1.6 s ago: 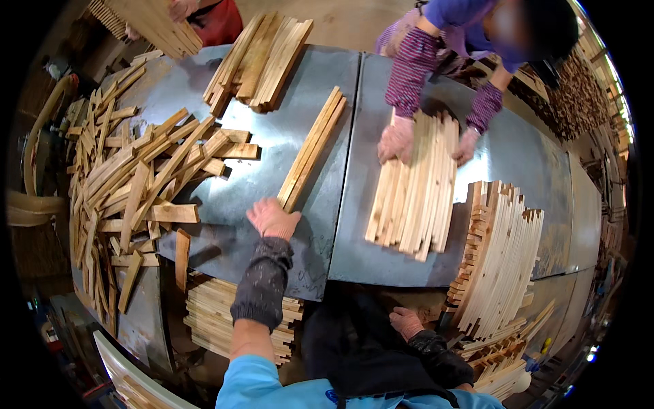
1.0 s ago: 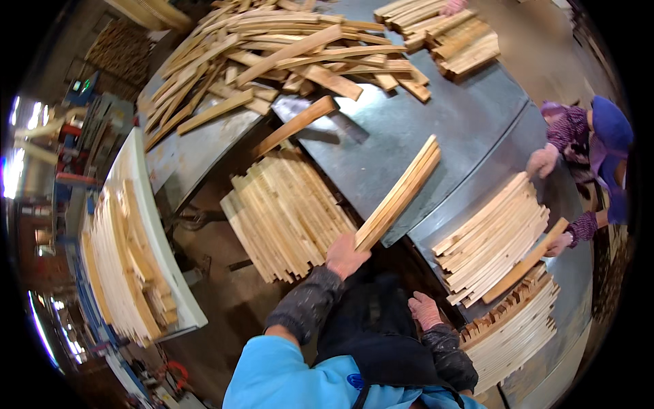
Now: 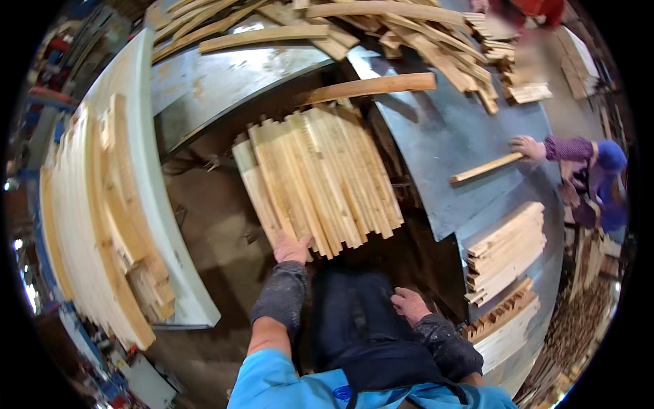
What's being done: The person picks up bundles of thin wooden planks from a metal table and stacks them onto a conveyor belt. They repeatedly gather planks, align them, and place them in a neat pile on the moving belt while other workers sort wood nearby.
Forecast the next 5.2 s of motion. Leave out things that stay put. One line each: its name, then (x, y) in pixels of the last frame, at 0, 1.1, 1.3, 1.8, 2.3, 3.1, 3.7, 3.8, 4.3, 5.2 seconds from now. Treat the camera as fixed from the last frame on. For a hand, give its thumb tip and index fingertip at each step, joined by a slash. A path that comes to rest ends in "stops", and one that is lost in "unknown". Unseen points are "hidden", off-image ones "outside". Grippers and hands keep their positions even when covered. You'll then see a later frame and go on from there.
single thin wooden plank: (488, 167) (493, 174) (493, 175) (309, 236) (265, 193) hidden hidden hidden hidden hidden
wide bundle of pale planks: (506, 251) (506, 251) (506, 251) (506, 251) (506, 251) (506, 251) (506, 251) (506, 251) (497, 242) (511, 227)
left hand: (308, 236)/(282, 232) (463, 183)/(458, 169) (448, 203)/(441, 196) (326, 283)/(319, 279) (290, 240)/(284, 242) (330, 250)/(331, 247) (482, 224)/(477, 207) (492, 221)/(488, 201) (493, 226)/(493, 204) (508, 242)/(504, 208)
right hand: (392, 298)/(391, 292) (412, 304)/(410, 298) (420, 306)/(418, 300) (422, 286)/(421, 278) (410, 296)/(414, 287) (409, 284)/(409, 279) (505, 274)/(505, 277) (505, 270)/(504, 275) (502, 258)/(498, 271) (514, 248)/(514, 241)

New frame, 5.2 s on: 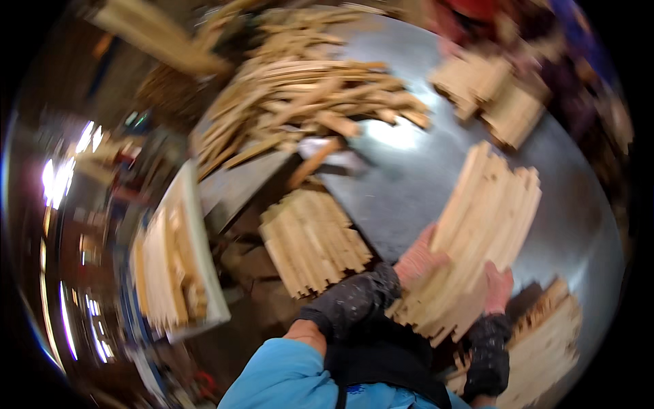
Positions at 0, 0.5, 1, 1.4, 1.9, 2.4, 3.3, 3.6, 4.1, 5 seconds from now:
wide bundle of pale planks: (472, 240) (266, 275) (150, 327) (131, 297) (148, 275) (140, 278) (146, 279) stops
curved pale wooden plank: hidden hidden hidden hidden hidden (149, 270) (146, 271) (117, 275) (109, 302) (120, 298)
left hand: (446, 256)/(437, 223) (258, 319)/(235, 286) (149, 348)/(142, 330) (119, 305)/(119, 290) (136, 272)/(140, 270) (146, 310)/(139, 287) (149, 312)/(138, 293) (128, 307)/(122, 294) (116, 318)/(115, 308) (123, 318)/(122, 307)
right hand: (490, 264)/(495, 256) (316, 279)/(336, 257) (162, 312)/(164, 297) (136, 280)/(146, 261) (145, 269)/(157, 265) (130, 235)/(134, 223) (108, 226)/(114, 209) (91, 229)/(91, 214) (117, 225)/(125, 208) (117, 304)/(116, 290)

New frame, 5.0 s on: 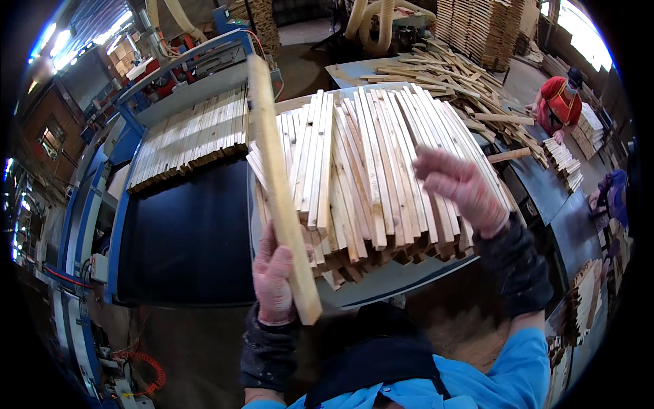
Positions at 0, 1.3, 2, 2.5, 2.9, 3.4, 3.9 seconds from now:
curved pale wooden plank: (279, 189) (554, 240) (543, 248) (482, 216) (460, 208) (460, 212) (469, 213)
left hand: (288, 247)/(279, 216) (449, 342)/(445, 323) (377, 353)/(374, 352) (416, 306)/(415, 307) (428, 355)/(432, 360) (447, 338)/(448, 342) (456, 306)/(450, 309)
right hand: (428, 182)/(419, 149) (507, 323)/(508, 316) (522, 307)/(522, 301) (490, 261)/(490, 257) (467, 246)/(472, 234) (470, 248)/(471, 236) (489, 245)/(488, 234)

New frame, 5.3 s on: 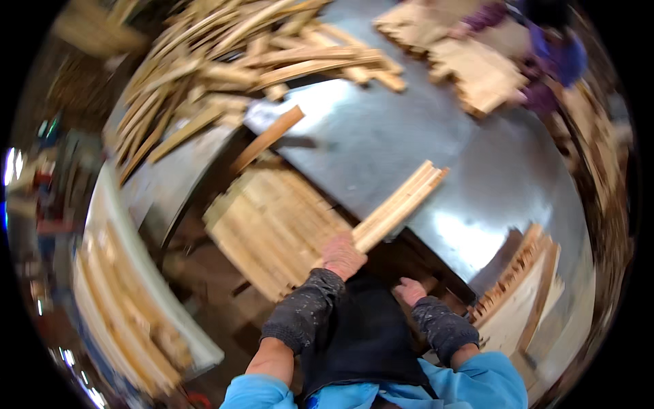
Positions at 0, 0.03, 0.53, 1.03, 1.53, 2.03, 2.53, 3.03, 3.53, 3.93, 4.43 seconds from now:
small bundle of wooden planks: (399, 208) (392, 211) (228, 263) (235, 256) (239, 256) (244, 251) hidden hidden hidden hidden hidden
pair of thin wooden planks: hidden hidden hidden hidden (247, 248) (245, 243) (263, 246) (238, 260) (234, 264) stops
left hand: (362, 252)/(350, 237) (359, 259)/(345, 244) (267, 294)/(256, 298) (270, 281)/(254, 290) (272, 280)/(263, 287) (289, 293)/(277, 284) (290, 300)/(298, 296) (271, 296)/(278, 290) (286, 313)/(295, 312) (293, 335)/(301, 334) (313, 327)/(315, 324)
right hand: (398, 284)/(402, 275) (398, 277)/(402, 269) (381, 278)/(386, 266) (403, 285)/(408, 274) (328, 290)/(331, 281) (259, 277)/(267, 259) (276, 269)/(287, 253) (252, 278)/(263, 263) (265, 289)/(268, 274) (294, 243)/(296, 223) (308, 116)/(298, 104)

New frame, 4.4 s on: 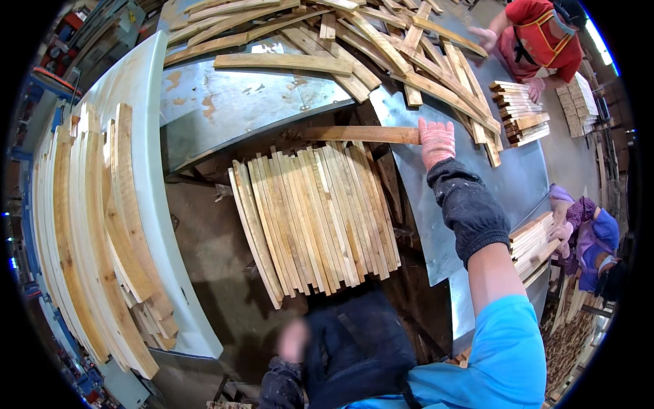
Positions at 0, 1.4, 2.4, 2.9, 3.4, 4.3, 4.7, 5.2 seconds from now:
curved brownish wooden plank: (363, 134) (335, 216) (30, 259) (44, 243) hidden hidden hidden hidden
pair of thin wooden planks: hidden (486, 216) (486, 216) (486, 216) (486, 216) (486, 216) (480, 233) (353, 232)
left hand: (301, 326)/(300, 321) (379, 263)/(367, 239) (52, 334)/(48, 322) (46, 280)/(46, 275) (38, 278)/(30, 259) (448, 245)/(440, 220) (437, 261)/(432, 254) (343, 325)/(333, 309)
right hand: (428, 138)/(423, 121) (394, 275)/(370, 296) (335, 279)/(331, 276) (319, 303)/(325, 309) (314, 313)/(314, 319) (407, 309)/(400, 301) (454, 260)/(447, 257) (346, 283)/(354, 263)

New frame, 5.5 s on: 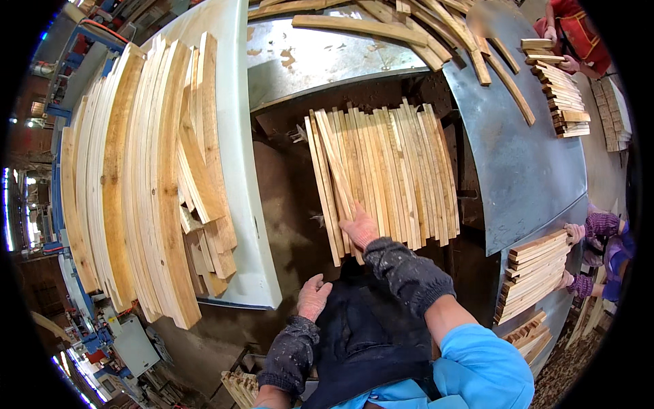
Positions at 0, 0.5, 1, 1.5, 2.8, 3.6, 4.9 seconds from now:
wide bundle of pale planks: (532, 274) (532, 274) (532, 274) (532, 274) (530, 282) (502, 383) (506, 369)
left hand: (330, 285)/(320, 275) (342, 291)/(336, 283) (366, 281)/(361, 267) (509, 243)/(507, 225) (527, 265)/(527, 238) (525, 367)/(532, 357) (528, 357)/(525, 354)
right hand: (341, 221)/(357, 201) (336, 221)/(345, 209) (415, 276)/(418, 269) (519, 302)/(519, 309) (522, 302)/(509, 308) (478, 385)/(469, 387) (493, 369)/(477, 373)

